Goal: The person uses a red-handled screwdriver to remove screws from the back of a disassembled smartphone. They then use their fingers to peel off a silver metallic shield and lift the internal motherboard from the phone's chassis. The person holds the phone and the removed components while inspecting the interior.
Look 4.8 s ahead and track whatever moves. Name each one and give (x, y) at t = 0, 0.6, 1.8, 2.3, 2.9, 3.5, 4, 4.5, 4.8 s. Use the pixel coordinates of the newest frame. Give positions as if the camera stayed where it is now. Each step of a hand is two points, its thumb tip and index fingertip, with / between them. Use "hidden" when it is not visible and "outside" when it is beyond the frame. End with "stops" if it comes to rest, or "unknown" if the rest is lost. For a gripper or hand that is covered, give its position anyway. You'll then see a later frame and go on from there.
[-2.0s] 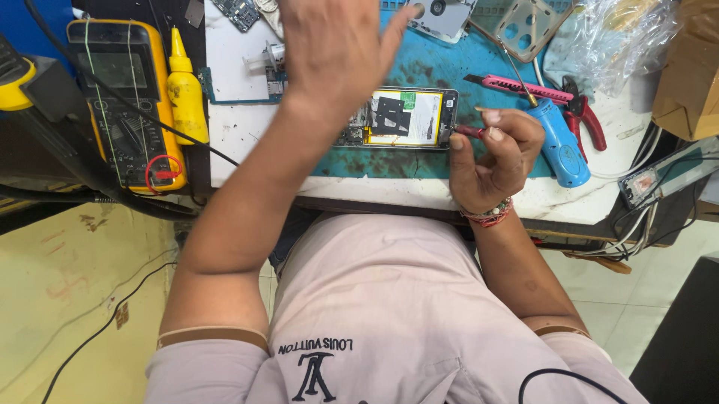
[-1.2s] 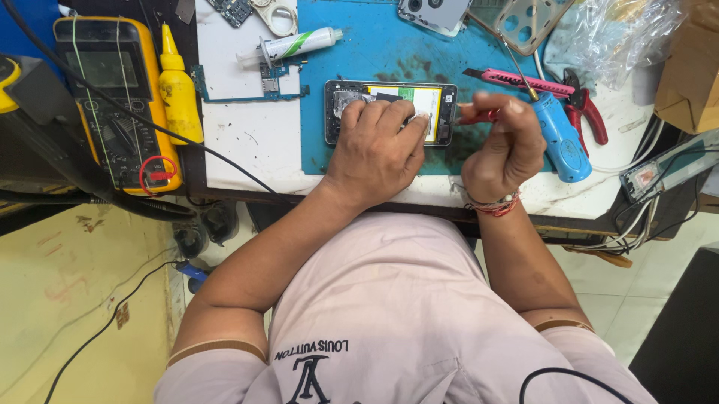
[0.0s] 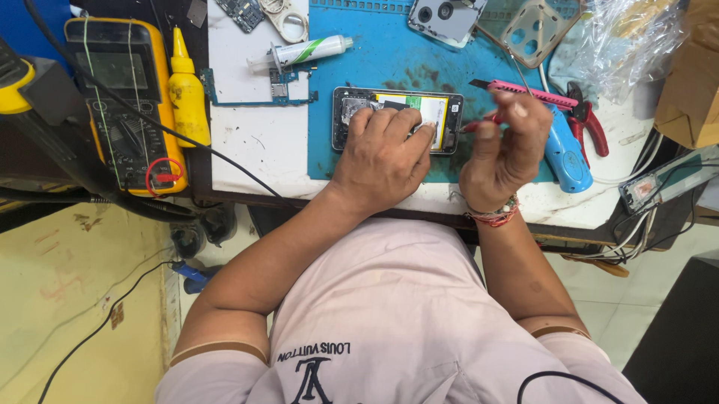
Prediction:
red-handled screwdriver: (483, 122) (486, 121) (486, 152) (470, 160) (478, 152) stops
left hand: (428, 147)/(431, 125) (428, 149)/(431, 126) (433, 157)/(426, 149) (432, 157)/(427, 151) (400, 68)/(393, 41) (396, 16)/(386, 16) (394, 40)/(387, 10) (394, 40)/(385, 14) (392, 36)/(381, 16)
right hand: (501, 128)/(517, 108) (499, 127)/(518, 106) (494, 159)/(525, 151) (476, 161)/(482, 157) (487, 157)/(503, 145) (470, 156)/(501, 144) stops

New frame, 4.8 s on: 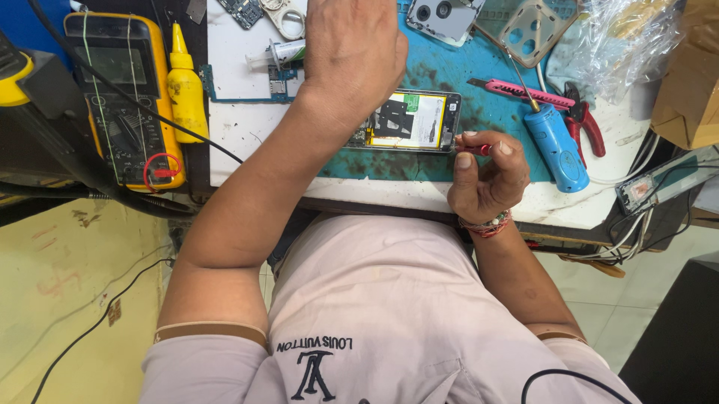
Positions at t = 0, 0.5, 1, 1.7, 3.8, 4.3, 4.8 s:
left hand: (392, 29)/(381, 9) (424, 141)/(427, 120) (426, 150)/(430, 129) (424, 151)/(428, 131) (443, 15)/(434, 24) (437, 85)/(442, 59) (437, 163)/(437, 130)
right hand: (467, 152)/(500, 140) (481, 153)/(502, 144) (504, 156)/(533, 140) (485, 153)/(495, 142) (453, 152)/(489, 140) (480, 155)/(492, 140) (483, 146)/(508, 134)

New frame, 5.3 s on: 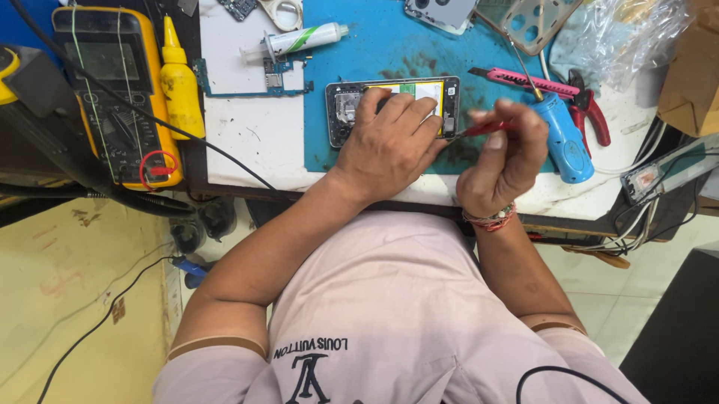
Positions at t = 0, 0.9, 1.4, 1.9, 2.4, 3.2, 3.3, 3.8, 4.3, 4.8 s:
red-handled screwdriver: (488, 128) (489, 138) (472, 144) (469, 133) (476, 130) (479, 128) (479, 135) (520, 93) (500, 83) (481, 73)
left hand: (444, 146)/(440, 120) (430, 149)/(429, 131) (431, 146)/(430, 131) (430, 147)/(430, 132) (429, 146)/(429, 133) (431, 148)/(431, 133) (431, 149)/(430, 136) (441, 145)/(432, 137) stops
right hand: (499, 134)/(530, 110) (492, 146)/(529, 130) (456, 157)/(493, 152) (485, 137)/(492, 123) (486, 136)/(500, 120) (475, 132)/(505, 109) (498, 141)/(507, 120) (527, 100)/(576, 73) (501, 88)/(540, 65) (473, 75)/(493, 50)

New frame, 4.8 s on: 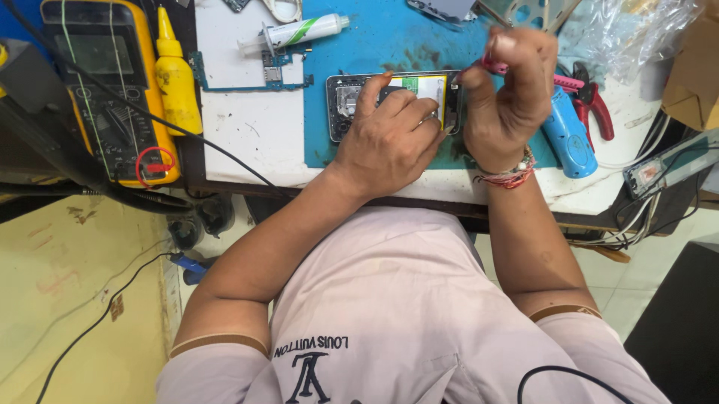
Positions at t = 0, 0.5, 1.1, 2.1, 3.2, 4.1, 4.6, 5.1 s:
red-handled screwdriver: (485, 63) (477, 65) (484, 62) (487, 64) (562, 98) (472, 62) (453, 77) (435, 65)
opened smartphone: (394, 105) (394, 106) (395, 107) (398, 107) (409, 104) (447, 106) stops
left hand: (442, 136)/(433, 128) (443, 138)/(431, 130) (443, 139)/(432, 129) (445, 137)/(434, 129) (406, 135)/(392, 64) (415, 152)/(396, 51) stops
right hand: (477, 65)/(498, 39) (493, 65)/(496, 38) (482, 66)/(501, 38) (496, 66)/(521, 34) (578, 104)/(630, 87) (475, 70)/(520, 37) (435, 76)/(460, 67) (445, 59)/(451, 34)

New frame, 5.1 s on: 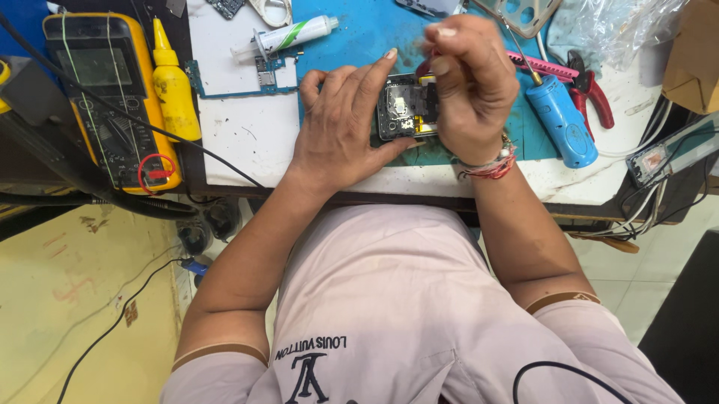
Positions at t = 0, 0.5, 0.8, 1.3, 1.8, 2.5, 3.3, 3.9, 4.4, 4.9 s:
red-handled screwdriver: (427, 64) (432, 56) (434, 50) (445, 53) (413, 72) (397, 65) (404, 72) (404, 64) (404, 57) (401, 65)
left hand: (417, 151)/(392, 52) (416, 151)/(391, 54) (417, 152)/(390, 55) (415, 151)/(391, 53) (417, 152)/(390, 52) (412, 144)/(384, 52) (330, 3)/(331, 1) (379, 117)/(372, 64) (388, 116)/(372, 50) (388, 119)/(371, 49)
right hand: (437, 57)/(441, 31) (451, 55)/(451, 22) (432, 53)/(442, 18) (453, 57)/(485, 17) (417, 75)/(432, 59) (407, 58)/(399, 39) (386, 84)/(406, 45) (401, 72)/(402, 44) (393, 66)/(409, 33) (402, 63)/(399, 43)

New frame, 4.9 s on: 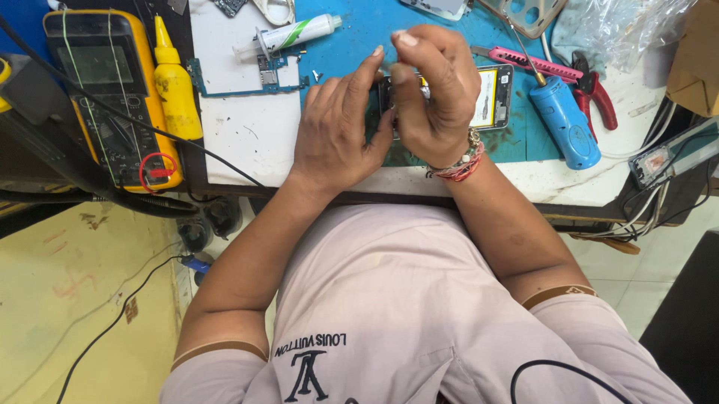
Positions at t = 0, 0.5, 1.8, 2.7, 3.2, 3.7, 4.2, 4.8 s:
red-handled screwdriver: (403, 63) (399, 72) hidden (401, 91) (421, 84) (448, 81) (420, 93) hidden
left hand: (390, 117)/(373, 47) (389, 114)/(374, 48) (375, 103)/(375, 62) (362, 101)/(369, 56) (368, 128)/(371, 60) (401, 144)/(377, 51) stops
right hand: (404, 61)/(401, 40) (422, 64)/(409, 42) (398, 84)/(393, 71) (388, 106)/(418, 76) (421, 97)/(428, 71) (438, 94)/(489, 55) (420, 97)/(441, 80) (390, 101)/(395, 77)

